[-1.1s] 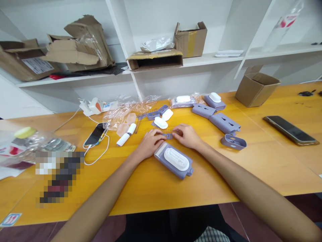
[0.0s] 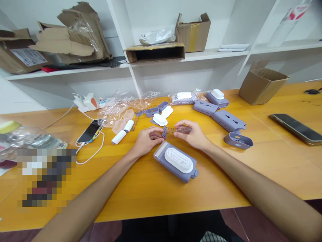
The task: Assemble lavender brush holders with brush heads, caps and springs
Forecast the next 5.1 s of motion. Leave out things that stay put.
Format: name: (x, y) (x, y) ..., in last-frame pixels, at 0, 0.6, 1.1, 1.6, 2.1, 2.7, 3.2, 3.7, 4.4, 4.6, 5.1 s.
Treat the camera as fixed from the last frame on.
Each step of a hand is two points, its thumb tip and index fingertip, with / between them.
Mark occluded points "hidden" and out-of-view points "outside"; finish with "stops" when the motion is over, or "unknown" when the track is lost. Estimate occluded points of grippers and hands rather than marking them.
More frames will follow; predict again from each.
metal coil spring: (177, 129) (184, 135) (187, 138) (186, 139) (185, 136) (187, 132) (189, 132) (186, 134) stops
right hand: (173, 134)/(175, 128) (171, 141)/(176, 135) (170, 139)/(169, 134) (172, 140)/(167, 138) (169, 138)/(169, 134) (169, 136)/(172, 132) (171, 136)/(172, 130) (169, 137)/(169, 132) (170, 137)/(168, 133) stops

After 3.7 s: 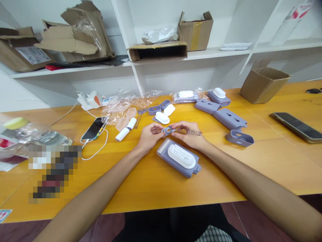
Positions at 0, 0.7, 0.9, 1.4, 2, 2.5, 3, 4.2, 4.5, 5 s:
metal coil spring: (188, 132) (187, 132) (186, 131) (185, 131) (185, 131) (189, 134) (190, 134) (188, 136) (188, 137) (187, 138)
left hand: (168, 134)/(163, 130) (169, 134)/(164, 131) (169, 135)/(164, 131) (170, 136)/(165, 132) (170, 140)/(170, 134) stops
right hand: (171, 134)/(171, 129) (172, 134)/(170, 131) (172, 134)/(171, 130) (172, 136)/(171, 132) (174, 136)/(170, 134) (174, 137)/(175, 134) (176, 137)/(176, 135) (176, 137)/(174, 134) (176, 139)/(173, 136) (176, 139)/(172, 138)

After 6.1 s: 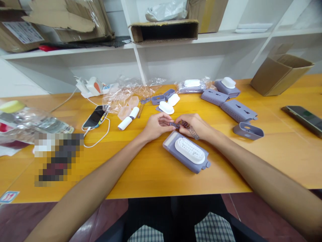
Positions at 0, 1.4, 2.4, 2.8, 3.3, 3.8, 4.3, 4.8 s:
metal coil spring: (191, 130) (193, 128) (195, 128) (193, 125) (194, 123) (197, 123) (195, 124) (194, 122)

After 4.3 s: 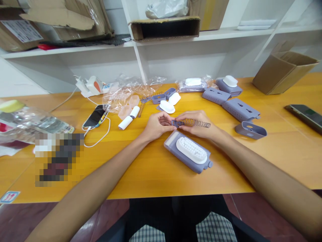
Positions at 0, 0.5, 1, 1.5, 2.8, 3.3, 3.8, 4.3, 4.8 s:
left hand: (178, 131)/(169, 122) (178, 131)/(169, 123) (179, 130)/(169, 123) (179, 131)/(168, 123) (179, 129)/(166, 124) (180, 128)/(166, 126) (179, 125)/(163, 124) stops

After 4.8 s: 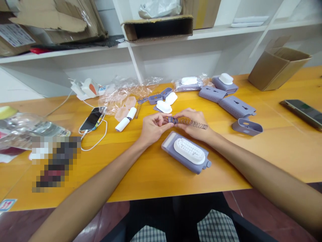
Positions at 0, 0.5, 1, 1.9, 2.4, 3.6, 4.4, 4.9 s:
small lavender plastic clip: (172, 120) (173, 118) (174, 120) (175, 122) (175, 121) (179, 127) stops
metal coil spring: (193, 123) (196, 119) (196, 121) (198, 115) (194, 116) (194, 120) (186, 120) (188, 118)
left hand: (174, 124)/(159, 127) (174, 124)/(160, 124) (176, 126)/(164, 122) (176, 126)/(166, 120) (176, 127)/(164, 122) (175, 131)/(173, 129) stops
right hand: (175, 124)/(173, 120) (178, 121)/(177, 117) (176, 123)/(174, 119) (178, 126)/(175, 119) (176, 125)/(175, 120) (183, 129)/(176, 128) stops

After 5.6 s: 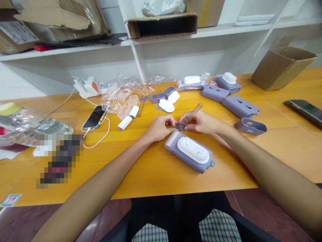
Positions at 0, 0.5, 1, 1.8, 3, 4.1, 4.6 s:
metal coil spring: (193, 114) (190, 117) (188, 115) (187, 116) (194, 115) (188, 114) (184, 116)

